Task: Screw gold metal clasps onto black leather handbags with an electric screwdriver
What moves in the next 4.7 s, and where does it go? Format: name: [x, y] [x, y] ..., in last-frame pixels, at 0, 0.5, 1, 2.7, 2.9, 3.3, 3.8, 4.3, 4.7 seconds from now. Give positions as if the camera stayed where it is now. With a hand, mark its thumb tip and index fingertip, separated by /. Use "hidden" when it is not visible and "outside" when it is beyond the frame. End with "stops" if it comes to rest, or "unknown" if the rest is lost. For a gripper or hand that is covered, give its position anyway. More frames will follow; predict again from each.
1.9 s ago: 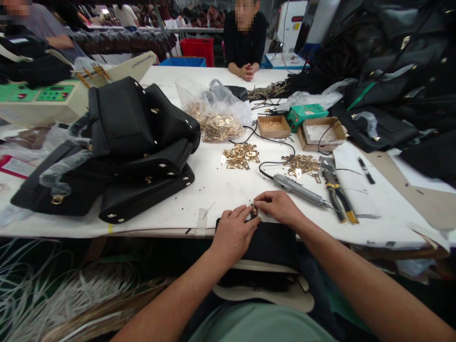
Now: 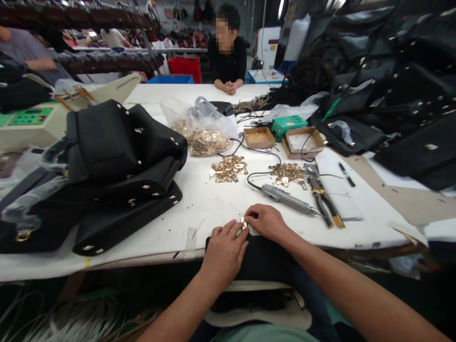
yellow and black pliers: [322, 199] [322, 199] [322, 199] [322, 199] [322, 199] [322, 199] [330, 195] [338, 192] [351, 198]
right hand: [247, 217]/[245, 219] [283, 202]/[282, 199] [288, 205]/[286, 196] [253, 129]/[254, 130] [261, 133]/[260, 135] [294, 194]/[290, 196] [310, 187]/[304, 182] [331, 197]/[329, 185] [320, 192]/[319, 184]

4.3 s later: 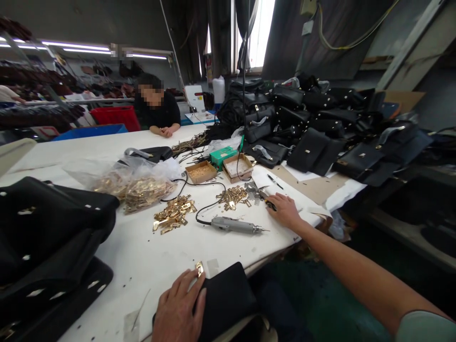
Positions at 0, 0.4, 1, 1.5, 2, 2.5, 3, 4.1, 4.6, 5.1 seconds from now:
grey electric screwdriver: [235, 225] [235, 225] [249, 190] [254, 187] [253, 188] [253, 186] [232, 208] [207, 231] stops
yellow and black pliers: [271, 202] [280, 205] stops
right hand: [269, 208]/[265, 199] [257, 209]/[256, 202] [253, 187]/[245, 192] [241, 188]/[246, 193] [240, 187]/[245, 192] [240, 186]/[245, 191] [219, 202]/[226, 208] [191, 233]/[199, 238] stops

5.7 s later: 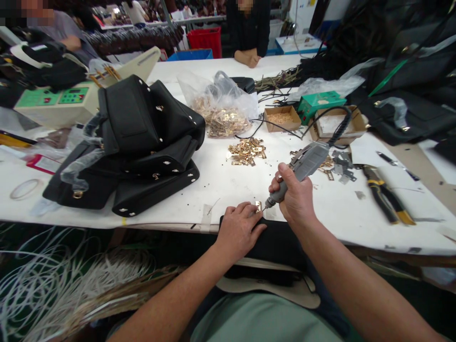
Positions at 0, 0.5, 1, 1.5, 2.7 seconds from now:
grey electric screwdriver: [297, 172] [280, 167] [275, 171] [268, 173] [289, 180]
left hand: [264, 226]/[264, 216] [265, 227]/[265, 215] [264, 226]/[263, 215] [265, 227]/[264, 215] [258, 218]/[261, 211]
right hand: [280, 164]/[282, 175] [262, 166]/[266, 173] [253, 174]/[258, 182] [250, 184]/[254, 191] [285, 190]/[287, 176]

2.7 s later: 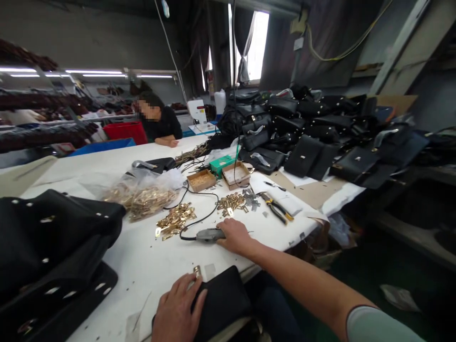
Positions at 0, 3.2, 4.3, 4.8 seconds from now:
thin-framed eyeglasses: hidden [276, 197] [274, 191] [266, 235]
white tissue pack: [289, 202] [289, 202] [289, 202] [281, 193]

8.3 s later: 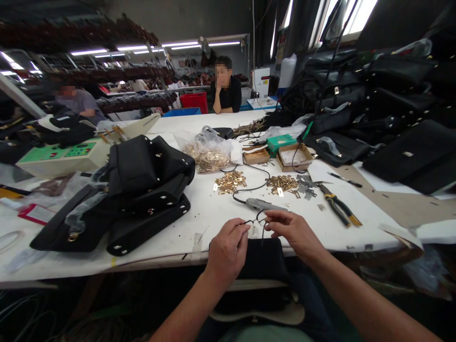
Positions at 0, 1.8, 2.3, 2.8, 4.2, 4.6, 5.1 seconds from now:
grey electric screwdriver: [265, 206] [265, 206] [265, 206] [265, 206] [293, 169] [274, 165] [271, 167]

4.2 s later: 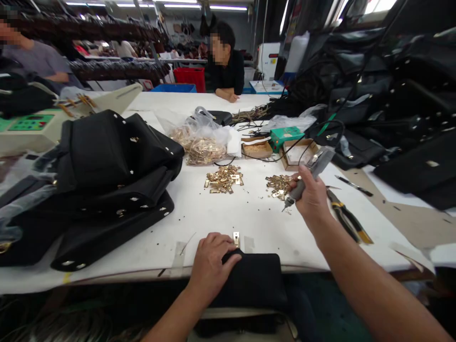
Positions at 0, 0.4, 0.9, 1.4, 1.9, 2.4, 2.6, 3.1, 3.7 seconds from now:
grey electric screwdriver: [309, 177] [286, 168] [281, 170] [283, 179] [268, 202] [267, 203] [267, 203] [269, 202] [265, 203]
right hand: [302, 165]/[300, 170] [270, 162]/[273, 169] [264, 164]/[268, 170] [270, 166]/[272, 176] [252, 196]/[256, 204] [250, 197]/[255, 205] [249, 197]/[255, 206] [250, 199]/[255, 208] [238, 208]/[244, 215]

